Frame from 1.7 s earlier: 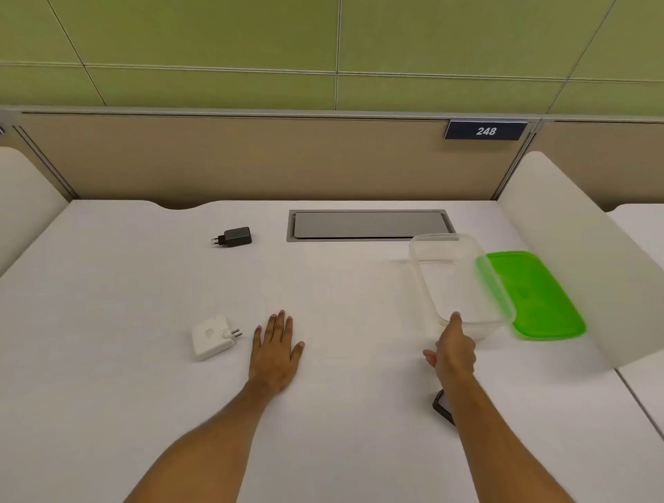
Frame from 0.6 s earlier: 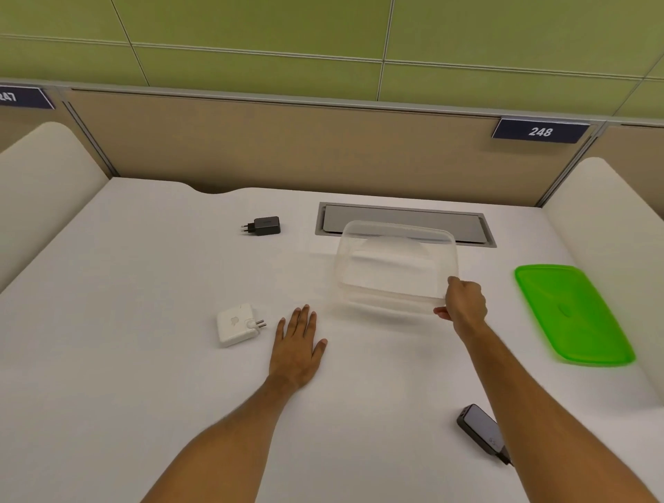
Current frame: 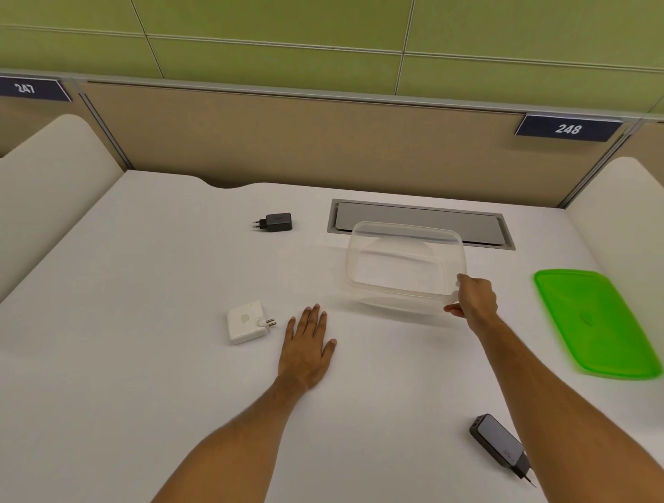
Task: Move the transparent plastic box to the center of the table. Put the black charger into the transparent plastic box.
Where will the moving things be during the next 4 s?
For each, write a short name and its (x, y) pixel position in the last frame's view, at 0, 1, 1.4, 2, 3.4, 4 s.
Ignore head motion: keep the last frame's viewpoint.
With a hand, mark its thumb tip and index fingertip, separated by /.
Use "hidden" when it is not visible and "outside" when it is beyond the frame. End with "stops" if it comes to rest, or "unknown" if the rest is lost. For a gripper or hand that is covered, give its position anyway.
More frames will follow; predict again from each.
larger black charger: (500, 444) (500, 444) (500, 444) (505, 461) (402, 264) (426, 276)
right hand: (462, 279)/(459, 284) (458, 308)/(463, 328) (446, 362)/(470, 356) (470, 446)/(480, 403) (399, 256)/(395, 245) (422, 271)/(421, 261)

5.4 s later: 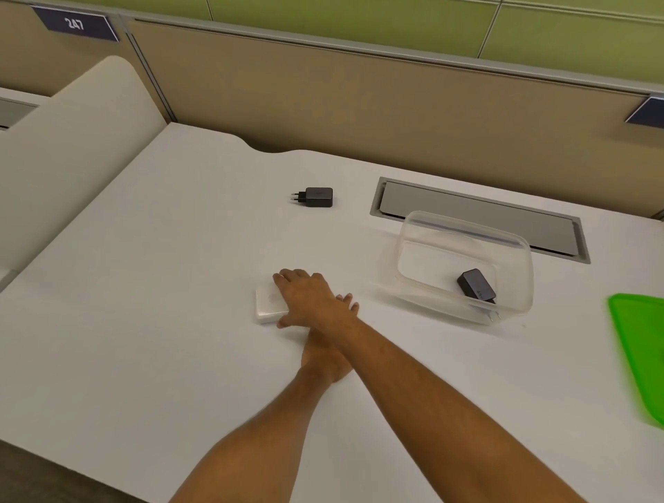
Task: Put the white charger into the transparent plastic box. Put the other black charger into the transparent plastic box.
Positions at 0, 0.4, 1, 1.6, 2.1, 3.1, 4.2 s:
white square charger: (274, 303) (291, 279) (321, 238) (422, 226) (424, 267) (418, 269) (418, 269)

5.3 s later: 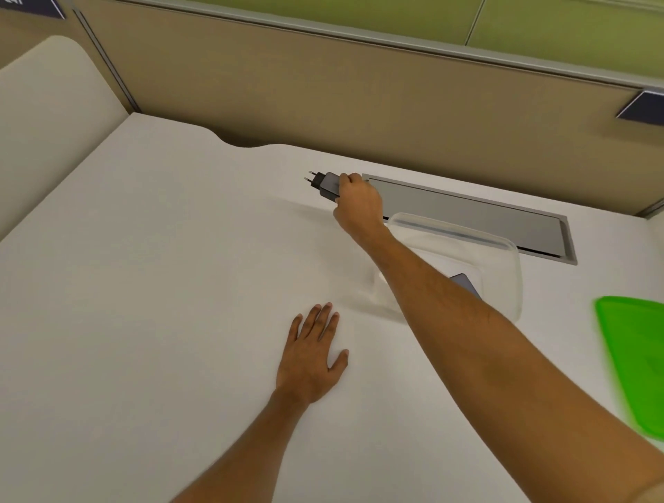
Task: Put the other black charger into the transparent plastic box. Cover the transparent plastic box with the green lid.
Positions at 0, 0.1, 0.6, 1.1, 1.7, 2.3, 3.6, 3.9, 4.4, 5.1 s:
small black charger: (329, 186) (341, 184) (433, 222) (448, 244) (433, 264) stops
green plastic lid: (636, 361) (636, 361) (636, 361) (636, 361) (636, 361) (636, 361) outside outside outside hidden
left hand: (344, 347)/(333, 310) (344, 348)/(333, 311) (344, 350)/(335, 313) (346, 351)/(336, 312) (344, 350)/(335, 313) (344, 350)/(335, 313) (346, 356)/(335, 314) (346, 349)/(336, 311) (369, 307)/(358, 268) (413, 248)/(390, 217)
right hand: (347, 202)/(346, 184) (362, 201)/(362, 185) (439, 237)/(448, 229) (449, 260)/(458, 256) (441, 270)/(448, 264) (453, 265)/(458, 262) (656, 457)/(656, 451) outside outside (647, 221)/outside

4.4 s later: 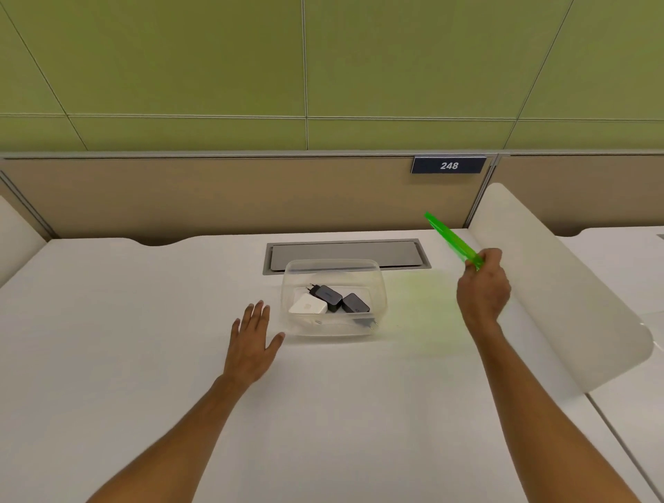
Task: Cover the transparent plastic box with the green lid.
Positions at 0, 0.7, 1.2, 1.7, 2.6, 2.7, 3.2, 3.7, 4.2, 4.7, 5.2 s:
green plastic lid: (454, 241) (341, 255) (331, 268) (329, 267) (332, 282) stops
left hand: (278, 332)/(264, 305) (291, 275)/(274, 260) (277, 275)/(270, 264) (276, 272)/(273, 258) (285, 286)/(281, 273) (286, 287)/(281, 275) (284, 288)/(286, 302) (286, 291)/(288, 301) (286, 291)/(286, 299) (287, 295)/(285, 298) (290, 297)/(284, 302)
right hand: (475, 265)/(481, 262) (376, 219)/(382, 214) (372, 235)/(379, 229) (375, 253)/(372, 243) (372, 269)/(381, 263) (374, 271)/(387, 277) (376, 274)/(393, 291) (384, 273)/(388, 296) (376, 267)/(384, 302) (378, 274)/(382, 304) (383, 277)/(383, 301)

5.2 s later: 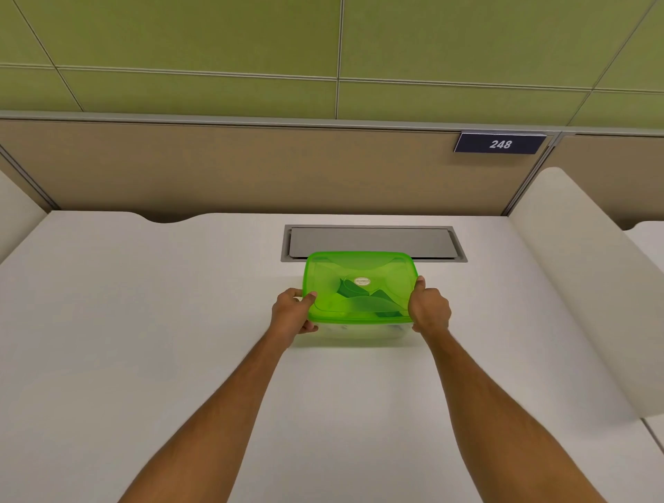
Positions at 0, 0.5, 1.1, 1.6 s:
left hand: (315, 294)/(307, 298) (313, 252)/(312, 261) (372, 288)/(362, 259) (374, 289)/(363, 259)

